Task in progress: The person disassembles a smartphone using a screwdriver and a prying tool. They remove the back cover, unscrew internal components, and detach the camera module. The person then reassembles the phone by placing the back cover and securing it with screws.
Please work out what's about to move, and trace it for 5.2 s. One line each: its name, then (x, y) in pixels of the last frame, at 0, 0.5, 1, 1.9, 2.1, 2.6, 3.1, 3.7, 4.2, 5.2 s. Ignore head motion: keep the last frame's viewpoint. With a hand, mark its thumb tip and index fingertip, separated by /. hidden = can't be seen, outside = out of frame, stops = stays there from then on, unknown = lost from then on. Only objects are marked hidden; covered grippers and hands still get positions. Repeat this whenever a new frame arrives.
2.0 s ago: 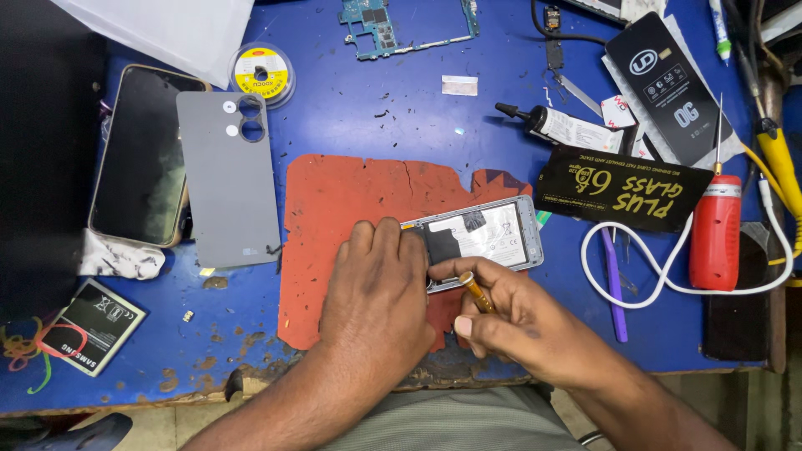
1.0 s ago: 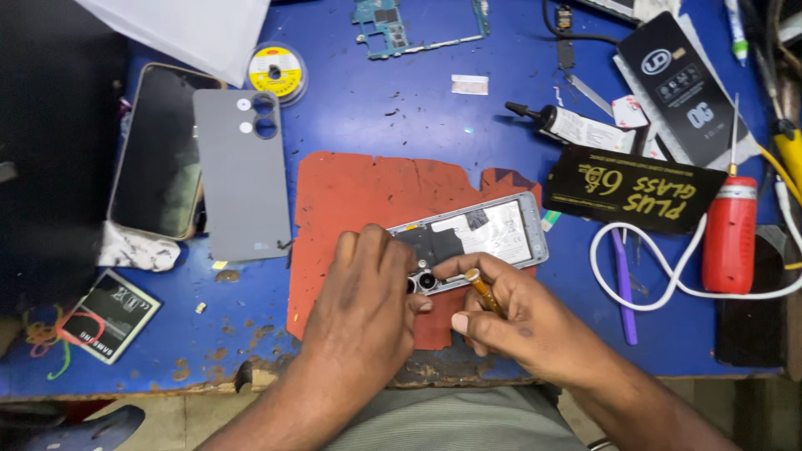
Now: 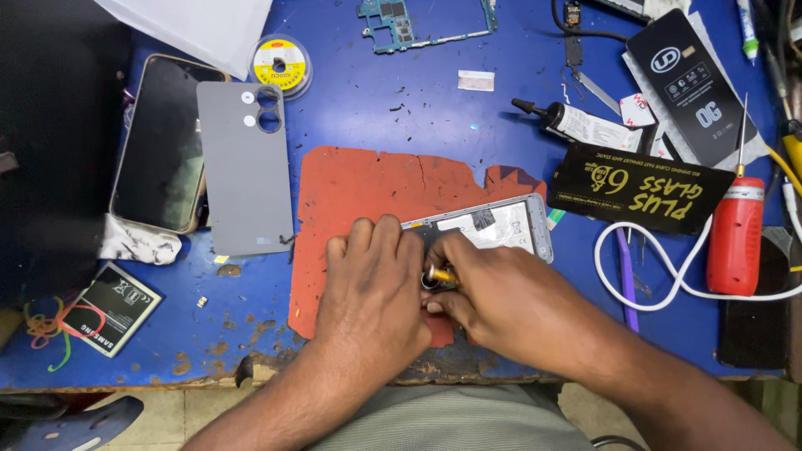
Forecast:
gold precision screwdriver: (442, 276) (432, 272) (431, 272) (427, 270) (426, 272) (462, 293) (590, 271) (546, 286) (484, 296) hidden
grey dual camera lens cover: (425, 281) (426, 283) (426, 283) (421, 282) (419, 285) (424, 294) (336, 168) stops
left hand: (412, 305)/(410, 272) (415, 302)/(413, 268) (410, 301)/(410, 269) (414, 298)/(401, 265) (408, 298)/(402, 269) (398, 323)/(413, 297) (324, 204)/(331, 186) (426, 296)/(414, 206) unknown
right hand: (437, 304)/(441, 262) (461, 290)/(453, 260) (465, 293)/(452, 259) (452, 290)/(448, 256) (453, 294)/(446, 258) (445, 321)/(453, 274) (633, 248)/(586, 254) (532, 294)/(579, 258) (466, 303)/(479, 271) (462, 298)/(416, 289)

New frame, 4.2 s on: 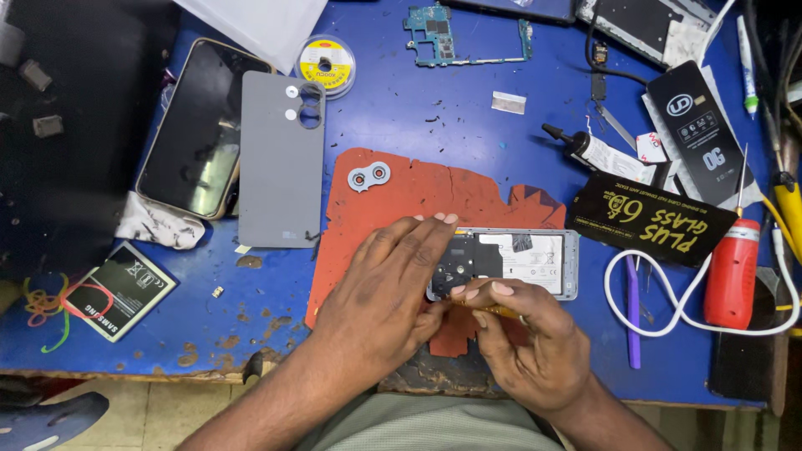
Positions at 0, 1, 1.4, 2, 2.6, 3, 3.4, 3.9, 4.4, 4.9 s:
gold precision screwdriver: (501, 309) hidden hidden hidden (459, 295) (480, 296) (480, 328) hidden hidden hidden
right hand: (480, 315)/(501, 285) (478, 310)/(444, 297) (470, 313)/(457, 272) (465, 264)/(455, 251) (481, 302)/(463, 280) (490, 295)/(495, 270) (461, 332)/(442, 331) (447, 321)/(428, 308) (487, 307)/(451, 280) (495, 309)/(470, 286)

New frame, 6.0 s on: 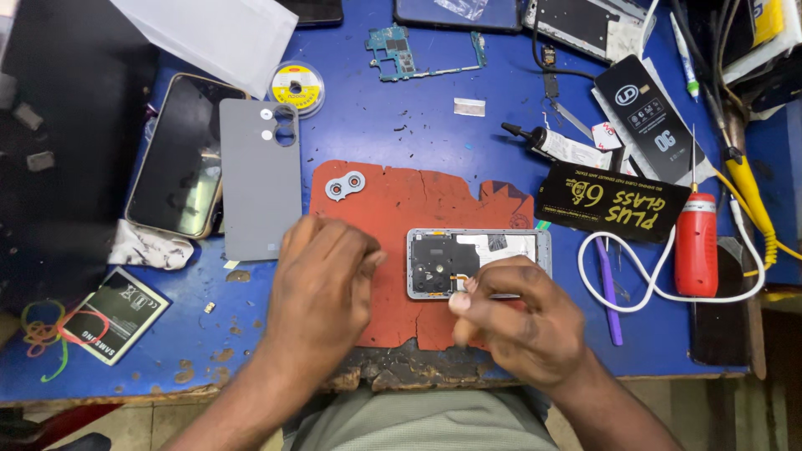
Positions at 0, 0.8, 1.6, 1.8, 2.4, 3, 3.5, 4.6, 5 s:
gold precision screwdriver: (466, 291) (458, 286) (455, 283) (462, 286) (483, 295) (443, 258) hidden (464, 223) (455, 232)
left hand: (373, 260)/(369, 258) (380, 152)/(381, 150) (379, 149)/(390, 143) (422, 206)/(408, 189) (435, 294)/(444, 277) (378, 180)/(386, 177) (398, 153)/(407, 154) (414, 172)/(424, 157) (412, 175)/(419, 164)
right hand: (456, 318)/(456, 301) (464, 304)/(453, 298) (477, 307)/(449, 298) (490, 296)/(457, 281) (498, 298)/(490, 275) (458, 267)/(444, 238) (433, 283)/(399, 279) (454, 191)/(433, 180) (448, 216)/(435, 200)

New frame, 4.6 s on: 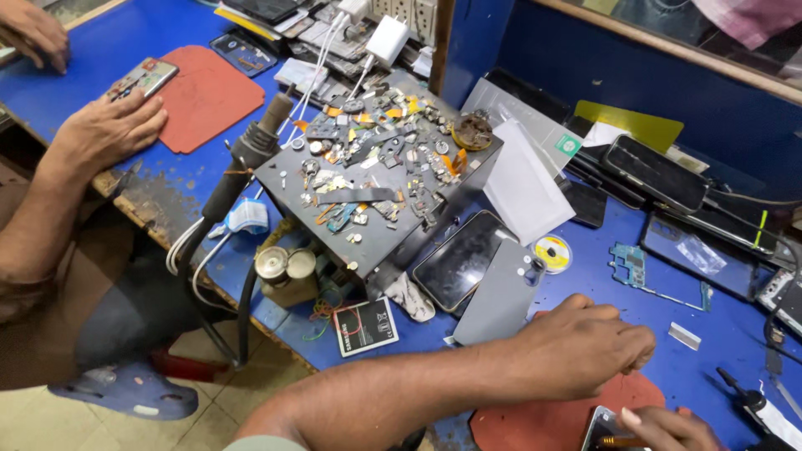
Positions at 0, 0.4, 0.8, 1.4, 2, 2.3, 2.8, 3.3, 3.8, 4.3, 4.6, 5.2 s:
gold precision screwdriver: (619, 441) (613, 444) outside outside (624, 444) (611, 417) (618, 420) (620, 419) (618, 419) (656, 436) (637, 431) (631, 427)
left hand: (612, 369)/(631, 363) (614, 371)/(630, 368) (600, 391)/(608, 391) (590, 364)/(603, 364) (618, 355)/(616, 347) (629, 349)/(630, 343) (593, 347)/(614, 349) (580, 373)/(599, 373) (583, 382)/(599, 383) (584, 372)/(602, 376) (598, 351)/(608, 352) (600, 324)/(612, 326)
right hand: (617, 404)/(604, 382) (608, 424)/(605, 401) outside/(638, 443) outside/(681, 425) (620, 447)/(630, 420) (629, 434)/(610, 402) (617, 431)/(611, 401) (608, 431)/(618, 399) (630, 435)/(626, 396) (662, 440)/(668, 400) (641, 442)/(642, 407) (637, 445)/(628, 416)

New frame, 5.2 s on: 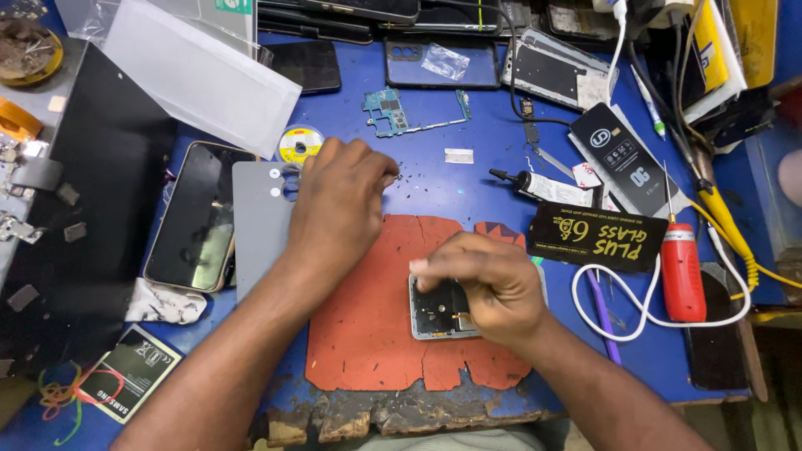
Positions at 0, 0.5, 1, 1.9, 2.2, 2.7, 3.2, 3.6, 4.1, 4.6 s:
gold precision screwdriver: (435, 266) (434, 264) (431, 270) (456, 306) (454, 275) (442, 273) (444, 272) (446, 270) (504, 265) (473, 289)
left hand: (381, 182)/(391, 177) (386, 229)/(401, 219) (401, 248)/(413, 243) (399, 196)/(402, 191) (403, 186)/(406, 177) (417, 268)/(428, 255) (412, 275)/(428, 266) (417, 275)/(426, 267) (422, 249)/(429, 242) (401, 188)/(404, 177)
right hand: (449, 275)/(418, 267) (450, 270)/(425, 254) (451, 271)/(420, 249) (453, 290)/(446, 269) (465, 278)/(443, 265) (465, 273)/(441, 257) (472, 271)/(443, 249) (472, 270)/(449, 242) (503, 263)/(504, 235) (487, 297)/(473, 272)

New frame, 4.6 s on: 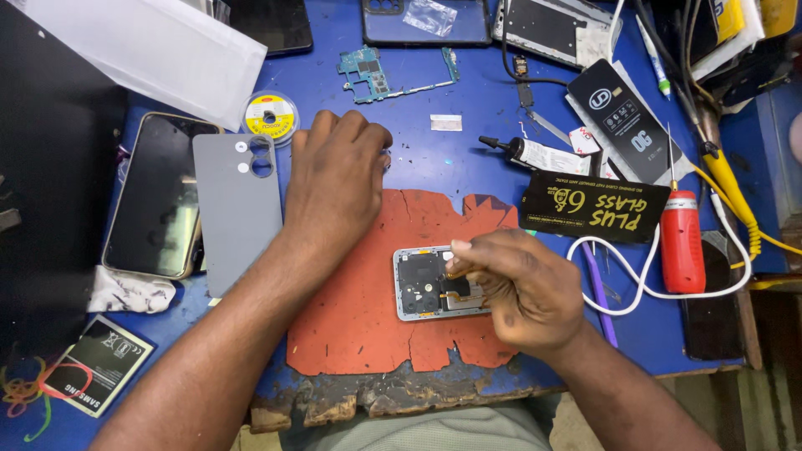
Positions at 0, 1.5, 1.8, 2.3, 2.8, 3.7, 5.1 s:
gold precision screwdriver: (461, 266) (447, 283) (454, 279) (436, 274) (446, 298) (422, 284) hidden
left hand: (383, 158)/(386, 146) (413, 238)/(408, 230) (416, 270)/(419, 254) (383, 164)/(388, 157) (383, 171)/(388, 166) (399, 250)/(403, 249) (377, 161)/(385, 154)
right hand: (477, 272)/(461, 247) (478, 281)/(441, 263) (485, 279)/(458, 258) (464, 278)/(440, 259) (433, 309)/(405, 315) (456, 282)/(413, 271) (436, 286)/(383, 284)

